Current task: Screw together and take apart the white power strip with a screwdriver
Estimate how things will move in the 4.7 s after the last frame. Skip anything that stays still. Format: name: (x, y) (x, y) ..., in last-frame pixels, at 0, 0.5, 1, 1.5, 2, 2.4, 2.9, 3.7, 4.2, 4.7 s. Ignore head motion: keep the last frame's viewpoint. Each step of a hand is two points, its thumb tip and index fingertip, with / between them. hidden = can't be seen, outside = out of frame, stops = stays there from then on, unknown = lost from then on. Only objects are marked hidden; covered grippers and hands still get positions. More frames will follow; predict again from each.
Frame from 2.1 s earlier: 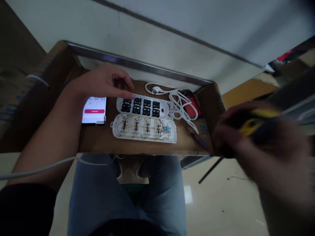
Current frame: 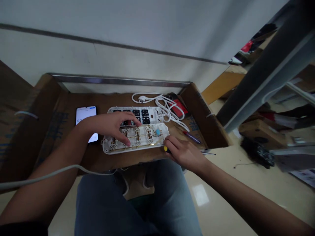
black and yellow screwdriver: (168, 150) (175, 143) (181, 126) (182, 104) (178, 106) (178, 109) (178, 111) (168, 116) (154, 116) (157, 112)
white power strip back cover: (136, 138) (135, 134) (142, 126) (137, 120) (136, 121) (136, 121) (134, 121) (133, 116) (129, 119) (132, 114)
left hand: (132, 145)/(141, 127) (129, 151)/(141, 125) (128, 129)/(133, 120) (124, 118)/(126, 117) (126, 113)/(128, 114) (125, 114)/(128, 116) (124, 113)/(128, 114) (123, 106)/(128, 108) (125, 106)/(130, 111) (116, 115)/(121, 99)
right hand: (167, 150)/(166, 146) (170, 143)/(164, 136) (170, 128)/(166, 121) (165, 107)/(169, 104) (162, 105)/(166, 105) (161, 116)/(166, 109) (162, 113)/(166, 109) (158, 128)/(154, 99) (151, 127)/(141, 103) (150, 124)/(145, 104)

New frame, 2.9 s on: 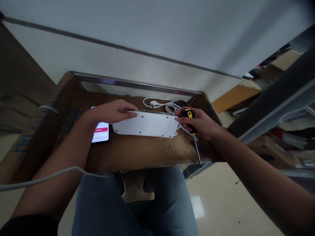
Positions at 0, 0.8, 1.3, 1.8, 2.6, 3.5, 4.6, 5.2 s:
black and yellow screwdriver: (190, 119) (180, 123) (165, 121) (167, 117) (164, 121) (167, 116) (163, 119) (165, 120)
white power strip back cover: (145, 124) (144, 119) (140, 121) (142, 117) (140, 120) (143, 118) (141, 119) (143, 119)
left hand: (138, 116)/(140, 116) (138, 108)/(140, 111) (139, 109)/(141, 114) (129, 117)/(134, 101) (116, 122)/(127, 111) (125, 128)/(132, 108) (123, 131)/(129, 109) (125, 129)/(132, 110)
right hand: (174, 119)/(177, 115) (168, 134)/(168, 105) (161, 132)/(154, 107) (159, 128)/(156, 108) (157, 133)/(152, 112) stops

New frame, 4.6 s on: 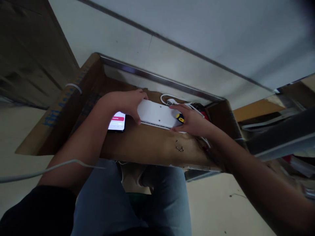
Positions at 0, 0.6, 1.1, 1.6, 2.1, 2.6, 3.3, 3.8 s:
black and yellow screwdriver: (181, 119) (182, 119) (180, 121) (268, 102) (240, 102) (237, 110) (226, 115) (231, 111)
white power strip back cover: (157, 114) (160, 115) (159, 115) (166, 118) (154, 114) (152, 117) (153, 116) (154, 115)
left hand: (140, 123)/(148, 102) (142, 121)/(150, 103) (146, 124)/(153, 104) (155, 126)/(159, 106) (189, 132)/(189, 114) (185, 132)/(187, 117) (188, 136)/(190, 118) (191, 132)/(192, 124)
right hand: (172, 129)/(169, 107) (172, 129)/(170, 108) (170, 131)/(169, 109) (269, 81)/(254, 78) (245, 82)/(237, 86) (245, 88)/(236, 91) (233, 95)/(234, 99) (255, 90)/(242, 94)

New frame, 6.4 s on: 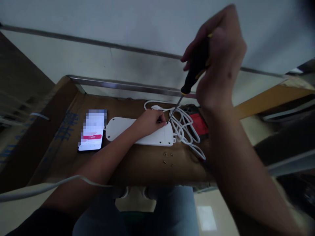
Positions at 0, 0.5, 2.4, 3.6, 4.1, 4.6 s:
black and yellow screwdriver: (189, 83) (193, 87) hidden (204, 92) (207, 84) (204, 95)
right hand: (213, 26)/(193, 49) (209, 48)/(219, 52) unknown

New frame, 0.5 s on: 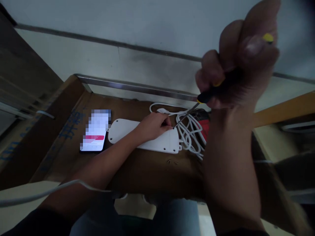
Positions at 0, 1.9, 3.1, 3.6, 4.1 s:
black and yellow screwdriver: (209, 94) hidden (222, 100) (226, 91) (221, 104)
small metal screw: (173, 128) hidden (179, 135) (175, 134) (179, 133)

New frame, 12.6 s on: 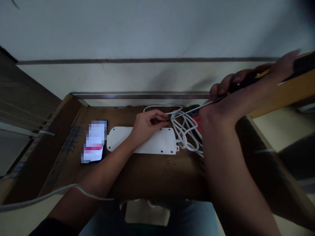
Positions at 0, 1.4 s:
small metal screw: (169, 120) (171, 128)
left hand: (169, 123)/(167, 119) (160, 124)/(166, 120)
right hand: (295, 53)/(255, 77) (294, 47)/(250, 73)

